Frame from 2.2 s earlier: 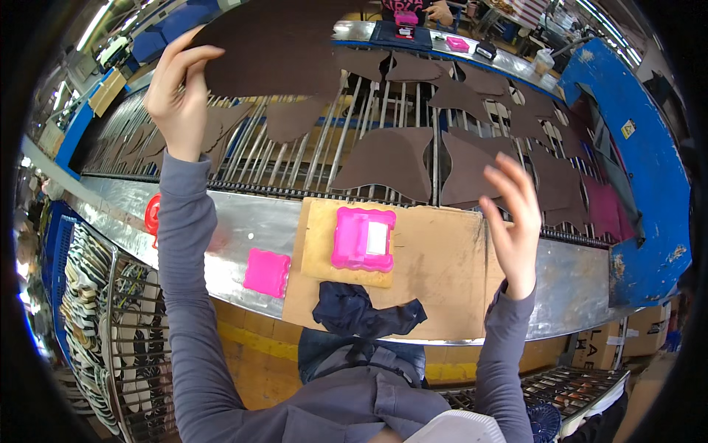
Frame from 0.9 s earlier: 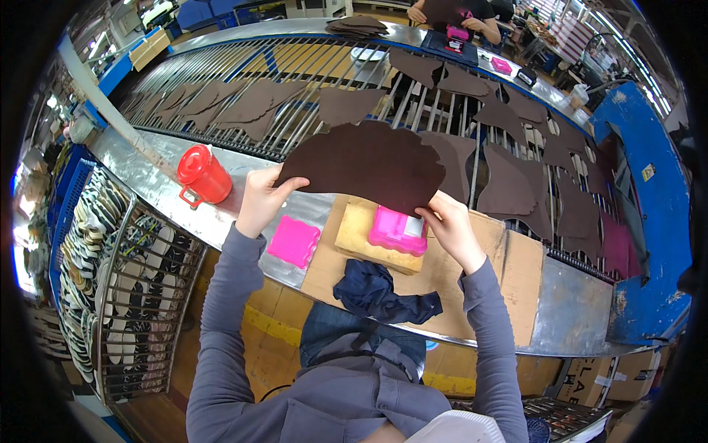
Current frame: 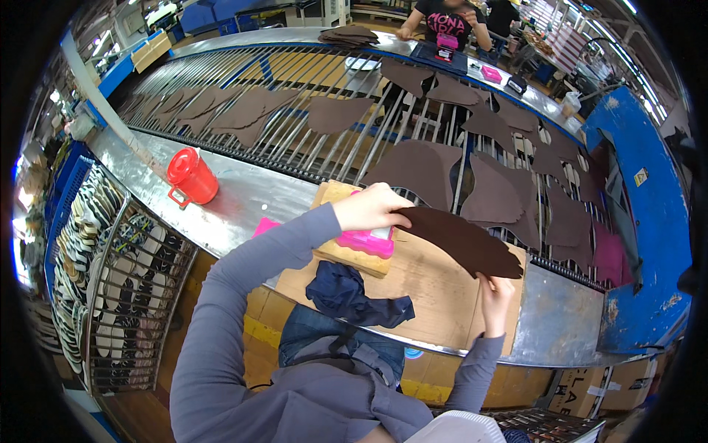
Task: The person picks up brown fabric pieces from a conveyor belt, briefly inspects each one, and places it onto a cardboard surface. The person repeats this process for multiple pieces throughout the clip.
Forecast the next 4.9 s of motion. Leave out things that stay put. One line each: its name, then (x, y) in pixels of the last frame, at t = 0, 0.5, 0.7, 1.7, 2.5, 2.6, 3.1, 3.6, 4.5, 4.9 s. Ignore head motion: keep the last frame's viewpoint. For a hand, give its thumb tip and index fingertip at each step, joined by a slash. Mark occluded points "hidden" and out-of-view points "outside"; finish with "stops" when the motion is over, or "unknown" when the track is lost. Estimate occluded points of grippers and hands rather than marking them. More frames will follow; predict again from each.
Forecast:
brown scalloped fabric piece: (459, 239) (520, 237) (480, 178) (425, 154) (435, 151) stops
brown scalloped fabric piece: (335, 114) (335, 114) (335, 114) (337, 118) (367, 103) (353, 127) (331, 164) (333, 172) (461, 227) (518, 234)
left hand: (407, 224)/(416, 215) (473, 193)/(481, 191) (458, 134)/(466, 131) (321, 126)/(318, 122) (315, 131)/(318, 106) (306, 153)/(307, 141) (276, 178)/(276, 172) (279, 183)/(278, 177) (409, 218)/(415, 207) (472, 225)/(479, 213)
right hand: (480, 276)/(484, 269) (565, 262)/(573, 239) (511, 188)/(510, 176) (435, 171)/(435, 179) (418, 163)/(417, 145) (407, 182)/(408, 162) (380, 210)/(381, 197) (385, 214)/(386, 203) (471, 263)/(477, 257) (526, 280)/(536, 265)

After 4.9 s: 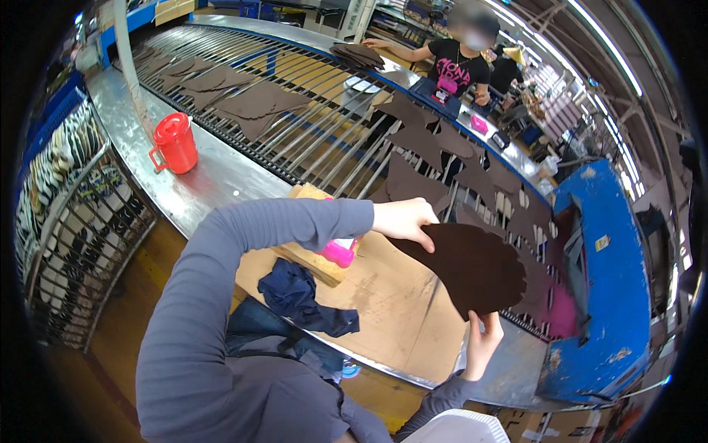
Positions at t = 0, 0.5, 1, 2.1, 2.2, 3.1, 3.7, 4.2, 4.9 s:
brown scalloped fabric piece: (473, 266) (452, 200) (398, 197) (409, 195) stops
brown scalloped fabric piece: hidden hidden (256, 91) (274, 111) (252, 102) (290, 120) (324, 144) (305, 153) (343, 201)
left hand: (431, 251)/(439, 242) (312, 122)/(316, 108) (198, 180)/(199, 173) (271, 140)/(269, 140) (244, 134)/(245, 130) (230, 220)/(247, 174) (262, 185)/(272, 174) (246, 172)/(257, 164) (282, 193)/(300, 191)
right hand: (473, 313)/(485, 301) (470, 225)/(472, 222) (406, 212)/(407, 210) (401, 329)/(402, 327) (394, 314)/(395, 313) (327, 230)/(341, 206) (377, 219)/(371, 205) (348, 222)/(343, 207) (383, 264)/(375, 249)

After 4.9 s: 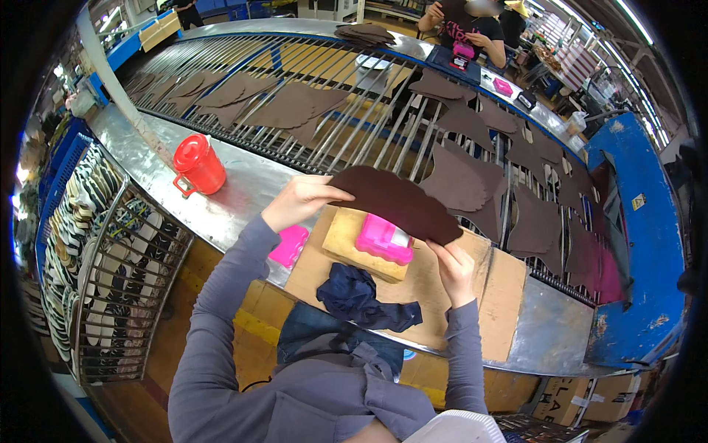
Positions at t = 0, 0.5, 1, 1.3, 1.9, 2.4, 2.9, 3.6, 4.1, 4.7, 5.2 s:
brown scalloped fabric piece: (396, 202) (477, 245) (515, 243) (490, 161) (409, 135) (404, 137) (409, 156) stops
brown scalloped fabric piece: (293, 106) (293, 106) (293, 106) (293, 106) (293, 106) (293, 106) (301, 110) (406, 91) (307, 56) (266, 71) (512, 290)
brown scalloped fabric piece: hidden hidden hidden hidden hidden hidden hidden (400, 111) (282, 85) (262, 249) (238, 187)
brown scalloped fabric piece: hidden hidden hidden hidden hidden hidden (333, 113) (342, 122) (351, 122) stops
left hand: (329, 200)/(348, 195) (404, 225)/(423, 227) (464, 235)/(488, 231) (422, 146)/(434, 134) (364, 143)/(372, 135) (356, 141)/(355, 129) (311, 132)/(309, 128) (351, 76)/(359, 71) (258, 99)/(284, 57) (187, 277)/(177, 273) (207, 297)/(181, 279)
right hand: (440, 254)/(431, 241) (468, 278)/(466, 270) (566, 281)/(566, 273) (559, 180)/(553, 159) (519, 308)/(520, 299) (518, 315)/(520, 307) (501, 307)/(500, 298) (470, 239)/(468, 224) (441, 124)/(418, 129) (394, 56)/(381, 16) (528, 313)/(540, 300)

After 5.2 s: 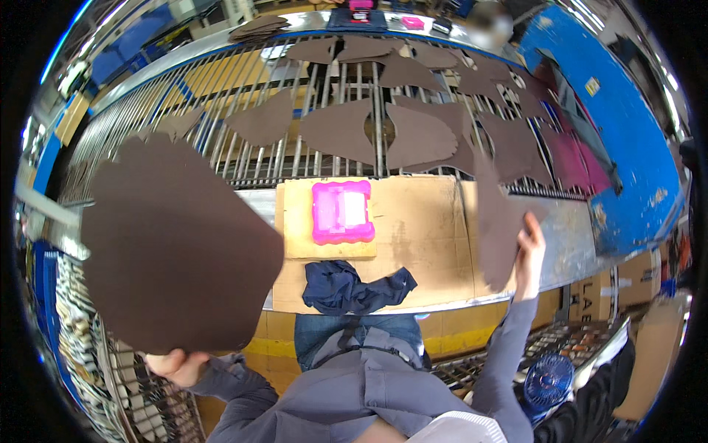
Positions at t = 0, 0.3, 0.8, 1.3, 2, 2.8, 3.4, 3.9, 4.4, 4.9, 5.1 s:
brown scalloped fabric piece: (494, 216) (465, 248) stops
brown scalloped fabric piece: (177, 244) (172, 223) (291, 141) (275, 158) (334, 177) (466, 182) (340, 134) (355, 137) stops
left hand: (203, 357)/(170, 355) (234, 331)/(211, 341) (239, 199)/(240, 178) (227, 207)/(229, 192) (278, 207)/(285, 195) (392, 195)/(410, 190) (307, 154)/(310, 144) (259, 163)/(264, 155) (251, 253)/(256, 242) (364, 310)/(373, 301) (356, 310)/(364, 300)
right hand: (520, 232)/(527, 214) (475, 214)/(484, 169) (374, 178)/(385, 141) (346, 192)/(329, 186) (399, 204)/(380, 198) (517, 208)/(512, 201) (385, 151)/(382, 140) (491, 189)/(492, 180) (484, 265)/(513, 244) (457, 233)/(463, 195) (465, 231)/(467, 214)

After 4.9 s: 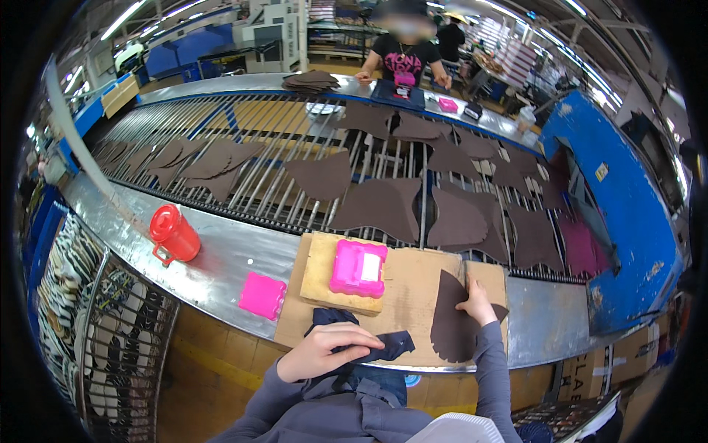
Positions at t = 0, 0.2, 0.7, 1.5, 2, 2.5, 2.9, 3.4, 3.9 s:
brown scalloped fabric piece: (459, 319) (461, 319) (463, 293) (317, 218) (345, 234) (402, 256) (416, 268) (458, 279) (486, 202)
left hand: (365, 351)/(375, 345) (357, 351)/(366, 343) (409, 335)/(408, 304) (260, 224)/(259, 214) (289, 235)/(290, 226) (352, 251)/(356, 239) (364, 260)/(367, 250) (413, 270)/(423, 264) (449, 228)/(443, 210)
right hand: (457, 308)/(468, 275) (465, 307)/(469, 292) (517, 292)/(533, 268) (373, 256)/(374, 247) (397, 266)/(400, 259) (429, 286)/(433, 285) (454, 290)/(454, 284) (513, 302)/(512, 292) (547, 172)/(539, 154)

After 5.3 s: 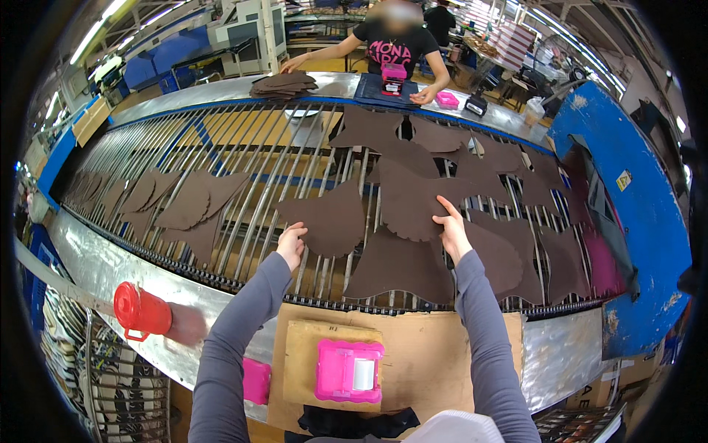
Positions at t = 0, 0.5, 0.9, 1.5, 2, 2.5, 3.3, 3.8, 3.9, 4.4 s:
brown scalloped fabric piece: (414, 202) (404, 222) (393, 226) (413, 287) stops
brown scalloped fabric piece: (327, 219) (284, 204) (199, 195) (212, 242) (244, 373) (294, 323) (336, 338) (431, 356) (446, 356) (524, 334)
left hand: (306, 230)/(302, 220) (269, 218)/(259, 203) (190, 234)/(162, 203) (168, 294)/(148, 277) (194, 380)/(151, 365) (223, 347)/(219, 330) (271, 347)/(268, 334) (362, 355)/(364, 340) (379, 356)/(377, 341) (441, 305)/(455, 275)
right hand: (435, 218)/(437, 196) (423, 233)/(421, 212) (415, 231)/(414, 215) (450, 258)/(475, 234) (440, 367)/(434, 333) (370, 351)/(363, 336) (401, 354)/(400, 346) (456, 360)/(460, 350) (474, 363)/(477, 354) (544, 333)/(547, 317)

